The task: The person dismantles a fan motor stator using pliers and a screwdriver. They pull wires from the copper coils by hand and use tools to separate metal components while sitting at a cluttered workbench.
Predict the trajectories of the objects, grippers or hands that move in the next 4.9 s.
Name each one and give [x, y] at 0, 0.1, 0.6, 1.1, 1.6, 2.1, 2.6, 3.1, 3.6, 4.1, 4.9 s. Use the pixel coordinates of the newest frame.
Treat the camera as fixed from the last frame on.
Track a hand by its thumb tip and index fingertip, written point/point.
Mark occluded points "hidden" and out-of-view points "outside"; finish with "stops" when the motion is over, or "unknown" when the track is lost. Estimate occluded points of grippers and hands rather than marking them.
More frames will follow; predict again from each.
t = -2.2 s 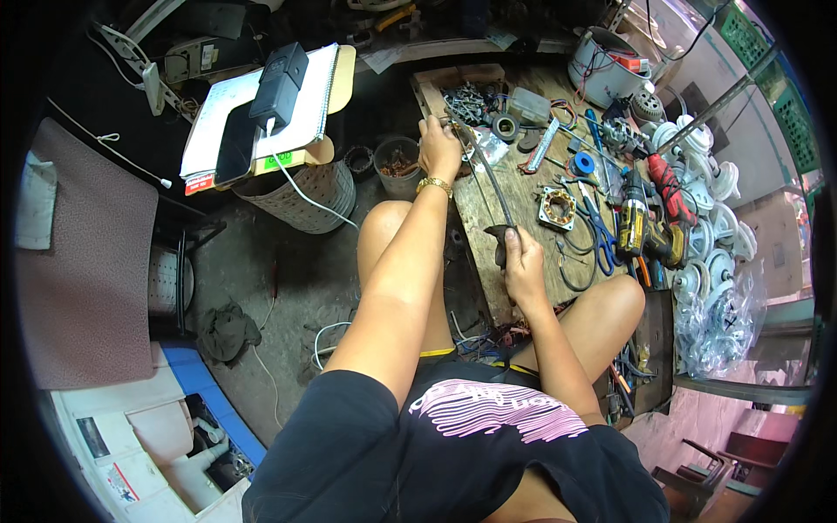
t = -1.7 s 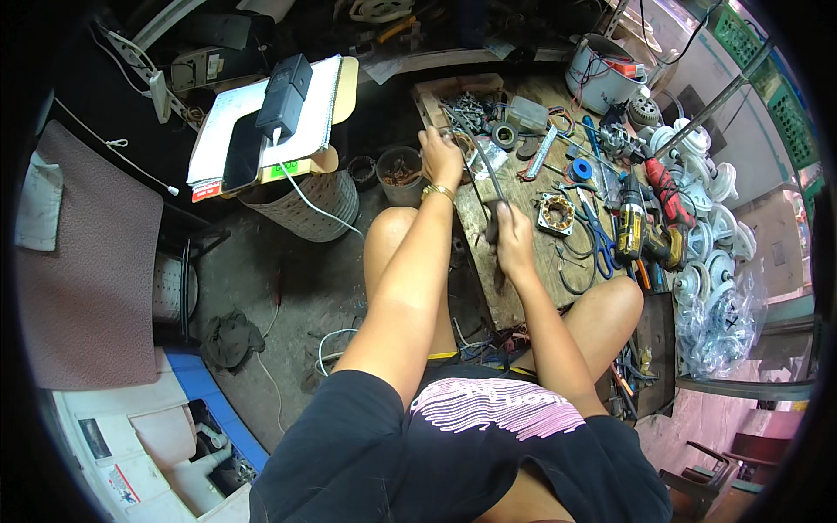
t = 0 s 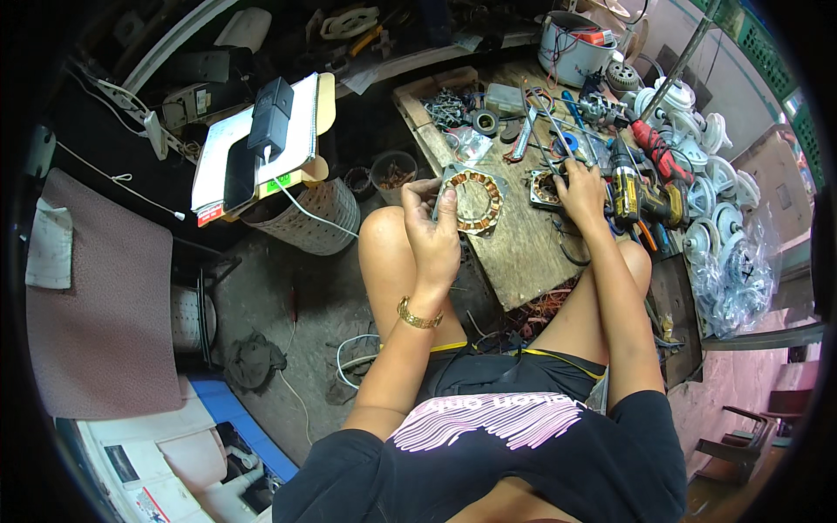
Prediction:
square motor stator with copper coils: [471, 201] [480, 209] [494, 228] [507, 218] [509, 241] [507, 242] [505, 242] [507, 238] [510, 236] [510, 228] [512, 227]
long screwdriver with black and blue handle: hidden hidden hidden hidden [640, 166] [640, 174] [637, 173] [636, 163] [653, 153] [667, 112] [607, 174]
left hand: [448, 191]/[442, 185] [460, 196]/[453, 189] [473, 215]/[463, 206] [483, 222]/[497, 201] [483, 256]/[499, 242] [495, 266]/[500, 251] [495, 268]/[497, 252] [502, 264]/[499, 246] [502, 263]/[503, 245] [503, 227]/[500, 230] [479, 214]/[503, 213]
right hand: [554, 176]/[565, 167] [551, 173]/[548, 170] [529, 227]/[518, 210] [528, 233]/[526, 210] [596, 191]/[600, 176] [644, 178]/[652, 175] [643, 180]/[650, 177] [639, 167]/[645, 166] [652, 159]/[656, 150] [662, 108]/[666, 105] [613, 181]/[611, 181]

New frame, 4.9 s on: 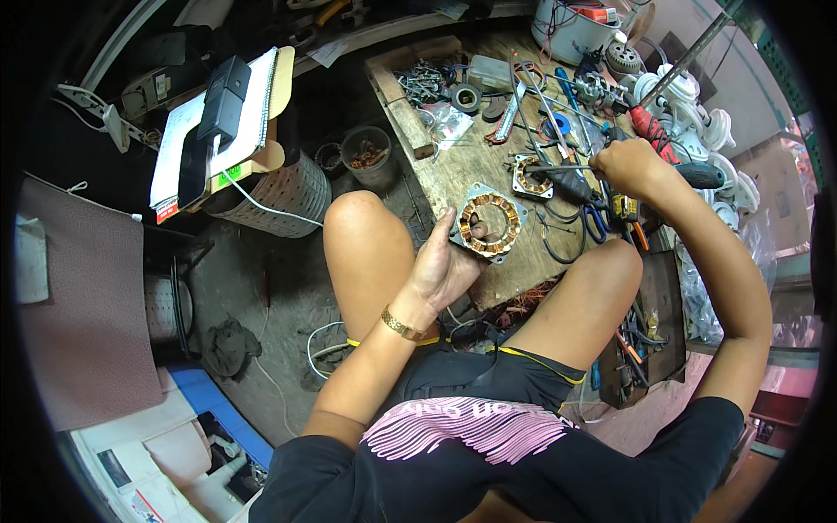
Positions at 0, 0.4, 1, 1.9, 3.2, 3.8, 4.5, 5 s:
square motor stator with copper coils: [488, 222] [486, 224] [480, 226] [485, 227] [489, 228] [487, 229] [480, 225] [450, 204]
long screwdriver with black and blue handle: [602, 167] [606, 179] [615, 210] [575, 246] [522, 202] [562, 292] [556, 289] [634, 246]
left hand: [450, 206]/[478, 206] [448, 208]/[483, 202] [482, 253]/[482, 229] [496, 252]/[492, 203] [498, 255]/[495, 203] [497, 257]/[498, 205] [489, 253]/[490, 202] [468, 206]/[450, 173]
right hand: [607, 173]/[605, 173] [621, 181]/[616, 177] [668, 238]/[651, 217] [633, 261]/[613, 245] [583, 191]/[575, 193] [601, 338]/[589, 310] [593, 334]/[582, 307] [662, 316]/[661, 281]

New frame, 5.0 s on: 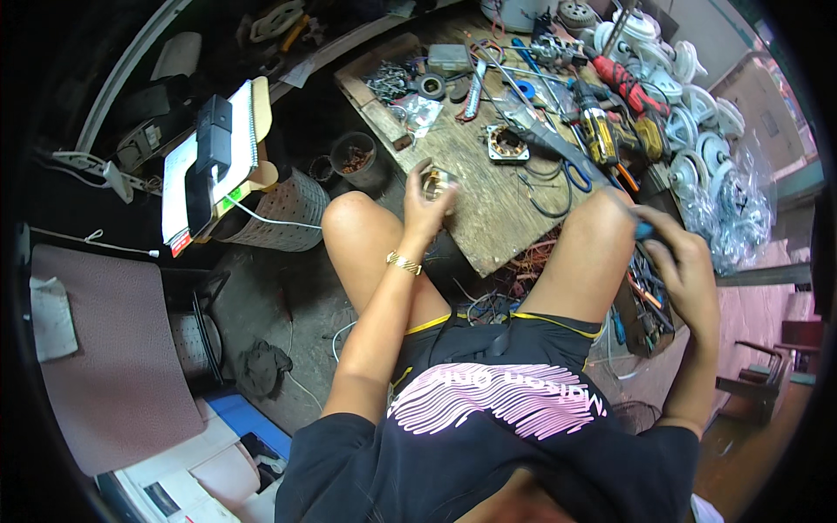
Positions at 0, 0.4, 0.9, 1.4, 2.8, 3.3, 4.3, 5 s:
square motor stator with copper coils: [437, 184] [424, 208] [431, 238] [443, 247] [467, 207] [484, 214] [486, 215] [495, 218]
long screwdriver with black and blue handle: [602, 178] [497, 177] [490, 167] [496, 167] [564, 203] [547, 221] [528, 204] [530, 228]
left hand: [453, 182]/[432, 156] [374, 195]/[412, 161] [358, 213]/[432, 172] [379, 208]/[461, 177] [455, 215]/[446, 199] [488, 241]/[466, 192] [494, 242]/[473, 192] [502, 246]/[477, 194]
right hand: [653, 243]/[643, 208] [523, 223]/[521, 197] [514, 203]/[509, 180] [514, 204]/[509, 177] [628, 238]/[616, 205] [616, 231]/[595, 213] [586, 199]/[566, 187] [596, 248]/[567, 222]

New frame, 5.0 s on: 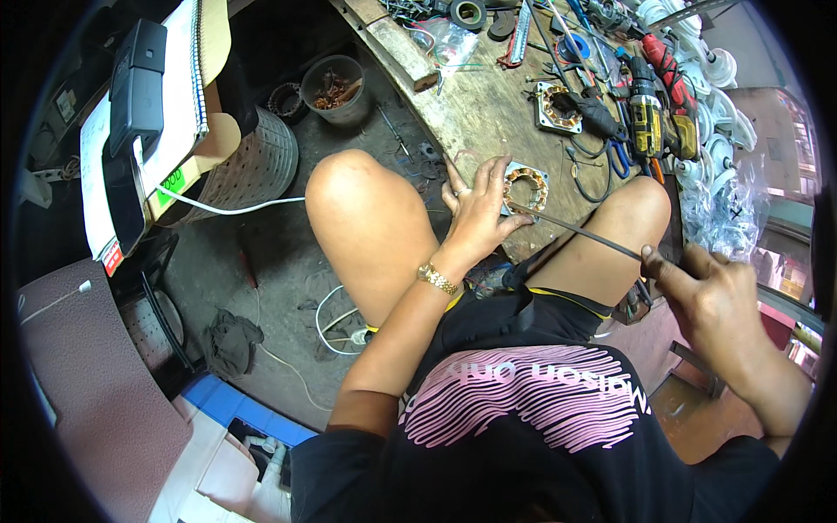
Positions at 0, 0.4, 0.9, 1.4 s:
square motor stator with copper coils: [523, 190] [509, 180] stops
long screwdriver with black and blue handle: [609, 245] [584, 262] [625, 242] [618, 228]
left hand: [526, 221]/[505, 158] [510, 208]/[491, 148] stops
right hand: [676, 290]/[658, 258] [622, 309]/[619, 285] [671, 277]/[667, 246] [667, 257]/[657, 233]

